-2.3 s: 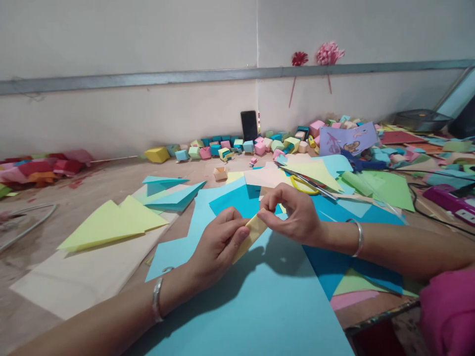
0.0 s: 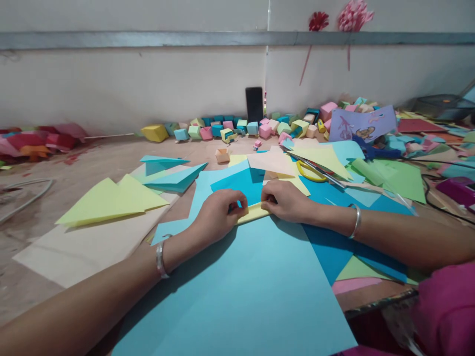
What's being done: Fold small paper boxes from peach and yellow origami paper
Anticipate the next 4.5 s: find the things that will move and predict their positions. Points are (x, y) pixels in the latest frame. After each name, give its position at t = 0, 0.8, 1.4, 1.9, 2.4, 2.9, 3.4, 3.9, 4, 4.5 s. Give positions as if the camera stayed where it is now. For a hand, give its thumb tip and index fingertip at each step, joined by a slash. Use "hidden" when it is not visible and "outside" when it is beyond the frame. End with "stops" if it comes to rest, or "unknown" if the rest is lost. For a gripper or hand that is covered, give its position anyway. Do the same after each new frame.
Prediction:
left hand: (242, 210)/(246, 212) (241, 209)/(243, 218) (238, 211)/(236, 222) (236, 212)/(239, 222) (226, 223)/(230, 227) (245, 214)/(229, 223) (237, 218)/(225, 229) stops
right hand: (265, 204)/(265, 206) (264, 201)/(260, 204) (257, 209)/(261, 211) (268, 197)/(268, 198) (257, 204)/(263, 210) (269, 218)/(267, 221) (278, 221)/(266, 217) (283, 220)/(288, 228) (289, 217)/(293, 228) (262, 209)/(252, 201)

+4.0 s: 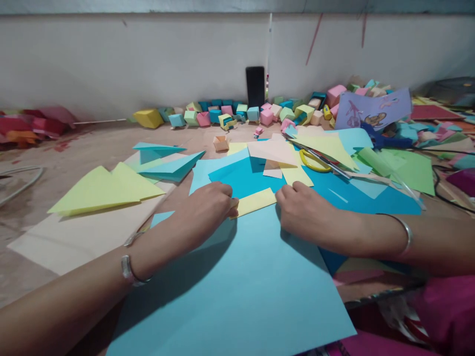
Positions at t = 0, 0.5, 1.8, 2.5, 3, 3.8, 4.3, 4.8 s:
yellow origami paper being folded: (255, 202) (250, 205) (254, 200) (251, 194) (252, 198) (247, 185) (252, 191) (253, 195)
left hand: (233, 209)/(223, 220) (233, 209)/(226, 219) (248, 204)/(262, 197) (250, 201)/(243, 206) (257, 211)/(247, 220) (241, 173)/(254, 196) (248, 186)/(254, 191) (245, 195)/(253, 190)
right hand: (291, 208)/(294, 219) (263, 200)/(252, 192) (260, 191)/(245, 194) (263, 179)/(263, 184) (253, 203)/(257, 202) (260, 173)/(259, 178) (260, 188)/(254, 166) (268, 188)/(251, 163)

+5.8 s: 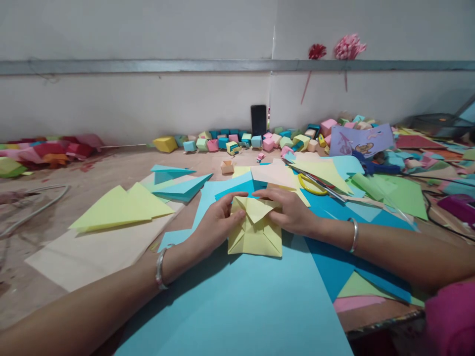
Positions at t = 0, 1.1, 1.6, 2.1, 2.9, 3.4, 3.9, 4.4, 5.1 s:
yellow origami paper being folded: (255, 227) (265, 218) (270, 207) (269, 203) (253, 198) stops
left hand: (249, 211)/(249, 196) (246, 222)/(261, 220) (245, 230)/(257, 237) (250, 228)/(269, 216) (249, 224)/(233, 219) (234, 206)/(229, 214) (233, 199)/(227, 209) (235, 202)/(227, 212) (235, 206)/(247, 207)
right hand: (269, 210)/(252, 198) (268, 198)/(264, 183) (277, 187)/(274, 168) (277, 187)/(272, 169) (276, 190)/(270, 194) (263, 207)/(261, 205) (268, 192)/(264, 186) (266, 197)/(262, 184) (262, 207)/(254, 207)

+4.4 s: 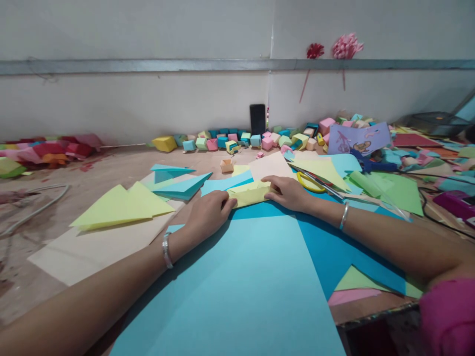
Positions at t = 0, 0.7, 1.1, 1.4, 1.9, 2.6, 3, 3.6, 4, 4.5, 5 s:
yellow origami paper being folded: (249, 194) (249, 196) (249, 197) (249, 196) (246, 197) (250, 194) (244, 192) (237, 204) (245, 206) (251, 202) (251, 203)
left hand: (235, 200)/(226, 210) (235, 204)/(247, 205) (232, 211)/(245, 216) (222, 217)/(226, 225) (210, 214)/(212, 224) (241, 210)/(245, 207) (246, 211)/(232, 222) (241, 201)/(244, 195) (237, 198)/(236, 192) (245, 216)/(239, 224) (244, 215)/(238, 207)
right hand: (266, 195)/(261, 182) (261, 205)/(254, 205) (259, 206)/(265, 206) (276, 209)/(278, 215) (273, 207)/(274, 212) (268, 197)/(270, 196) (265, 195)/(265, 194) (270, 219)/(255, 216) (262, 206)/(264, 212) (257, 211)/(265, 212) (263, 207)/(266, 201)

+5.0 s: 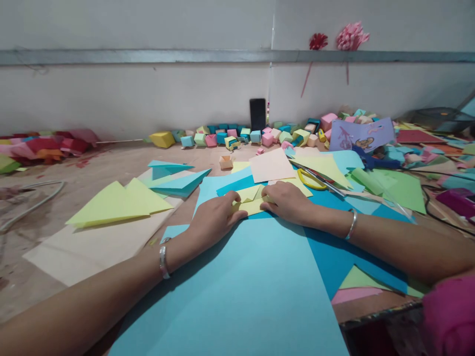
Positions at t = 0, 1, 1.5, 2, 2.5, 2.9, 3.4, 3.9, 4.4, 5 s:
yellow origami paper being folded: (250, 201) (256, 200) (250, 202) (245, 203) (234, 196) (239, 192) (243, 195) (241, 209) (245, 211) (247, 211)
large light blue paper sheet: (236, 288) (236, 288) (236, 288) (236, 291) (241, 290) (241, 286) (241, 273) stops
left hand: (244, 213)/(237, 204) (245, 214)/(254, 217) (223, 236)/(224, 246) (263, 292)/(268, 247) (275, 309)/(276, 241) (277, 300)/(278, 239) (272, 281)/(269, 231) (265, 292)/(258, 233) (249, 268)/(219, 240) (257, 253)/(241, 224)
right hand: (263, 205)/(266, 198) (288, 214)/(289, 223) (288, 214)/(289, 224) (285, 213)/(287, 220) (260, 215)/(250, 206) (269, 195)/(271, 200) (271, 204)/(271, 207) (272, 222)/(272, 226) (276, 222)/(274, 227) (272, 215)/(271, 216)

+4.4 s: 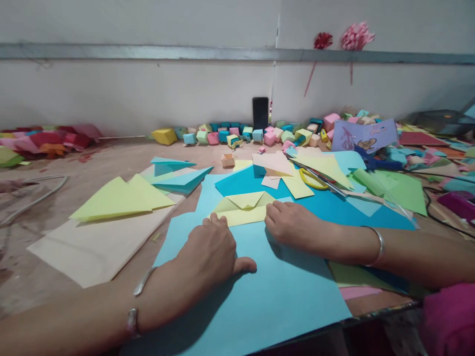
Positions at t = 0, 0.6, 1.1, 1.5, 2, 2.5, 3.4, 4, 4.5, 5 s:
yellow origami paper being folded: (246, 209) (249, 209) (246, 211) (244, 211) (242, 211) (243, 212) (249, 212) (253, 206) (253, 192) (246, 187)
left hand: (250, 265)/(220, 237) (258, 250)/(243, 222) (232, 239)/(238, 243) (230, 236)/(240, 238) (229, 237)/(240, 234) (235, 235)/(243, 234) (234, 235)/(241, 236) (235, 210)/(238, 212) (256, 214)/(251, 220) (251, 198)/(257, 190)
right hand: (277, 220)/(275, 225) (273, 214)/(273, 214) (273, 224)/(268, 228) (270, 226)/(257, 227) (265, 217)/(249, 212) (259, 218)/(251, 212) (268, 199)/(256, 190) (271, 206)/(274, 213) (270, 190)/(280, 200) (265, 199)/(270, 200)

